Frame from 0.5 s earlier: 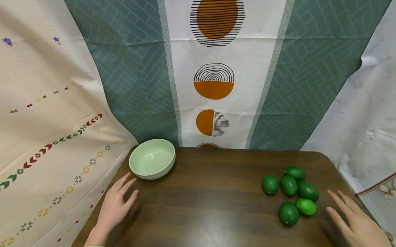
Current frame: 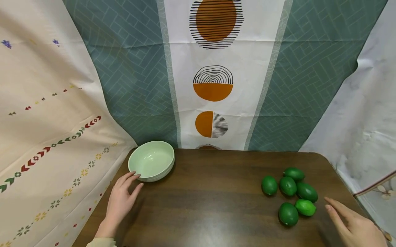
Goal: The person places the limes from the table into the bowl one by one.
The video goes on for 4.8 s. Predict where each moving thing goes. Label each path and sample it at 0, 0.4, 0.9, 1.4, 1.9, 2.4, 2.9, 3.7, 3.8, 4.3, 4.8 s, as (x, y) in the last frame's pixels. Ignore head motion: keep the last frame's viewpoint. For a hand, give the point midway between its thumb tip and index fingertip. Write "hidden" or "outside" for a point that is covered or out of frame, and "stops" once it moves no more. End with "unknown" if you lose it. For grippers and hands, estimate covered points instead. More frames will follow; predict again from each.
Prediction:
pale green bowl: (152, 161) (152, 161) (152, 161) (151, 161) (154, 163) (165, 167) (184, 171) (209, 182) stops
left hand: (139, 181) (144, 179) (147, 179) (146, 180) (148, 182) (157, 187) (173, 192) (190, 201) stops
right hand: (327, 202) (323, 206) (317, 208) (311, 209) (309, 208) (301, 210) (296, 212) (286, 218) (285, 219) (284, 222) (281, 223)

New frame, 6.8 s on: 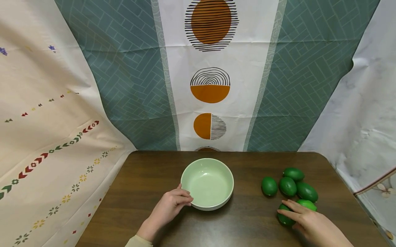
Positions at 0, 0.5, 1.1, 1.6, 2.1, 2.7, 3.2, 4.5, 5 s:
dark green lime: (286, 215) (286, 215) (284, 215) (275, 210) (266, 203) (261, 196) (255, 189) (232, 178) (223, 180)
right hand: (284, 222) (283, 222) (280, 222) (268, 215) (260, 208) (258, 202) (253, 195) (229, 183) (219, 184)

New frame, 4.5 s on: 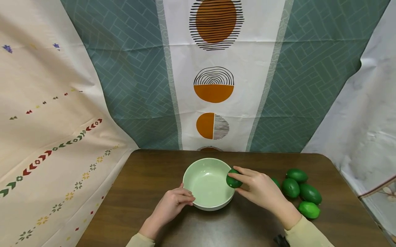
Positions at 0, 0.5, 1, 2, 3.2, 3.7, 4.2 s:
dark green lime: (235, 178) (225, 180) (219, 179) (216, 178) (209, 177) stops
right hand: (231, 183) (221, 184) (215, 183) (211, 181) (205, 179) stops

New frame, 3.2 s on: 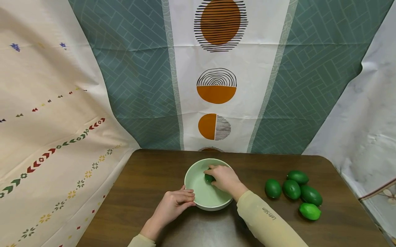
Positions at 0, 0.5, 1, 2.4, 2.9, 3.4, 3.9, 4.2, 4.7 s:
right hand: (206, 180) (206, 180) (206, 180) (209, 173) (213, 171) (218, 171) (223, 170) (227, 170) (233, 171)

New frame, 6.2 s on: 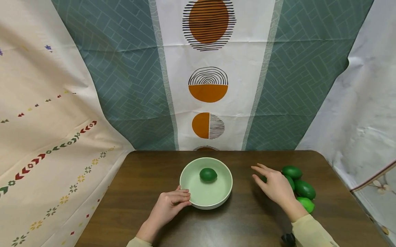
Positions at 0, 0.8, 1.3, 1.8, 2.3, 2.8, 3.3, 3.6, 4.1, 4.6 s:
right hand: (251, 172) (257, 175) (260, 177) (261, 179) (262, 180) (263, 181) (265, 182) (265, 182) (261, 183) (260, 184)

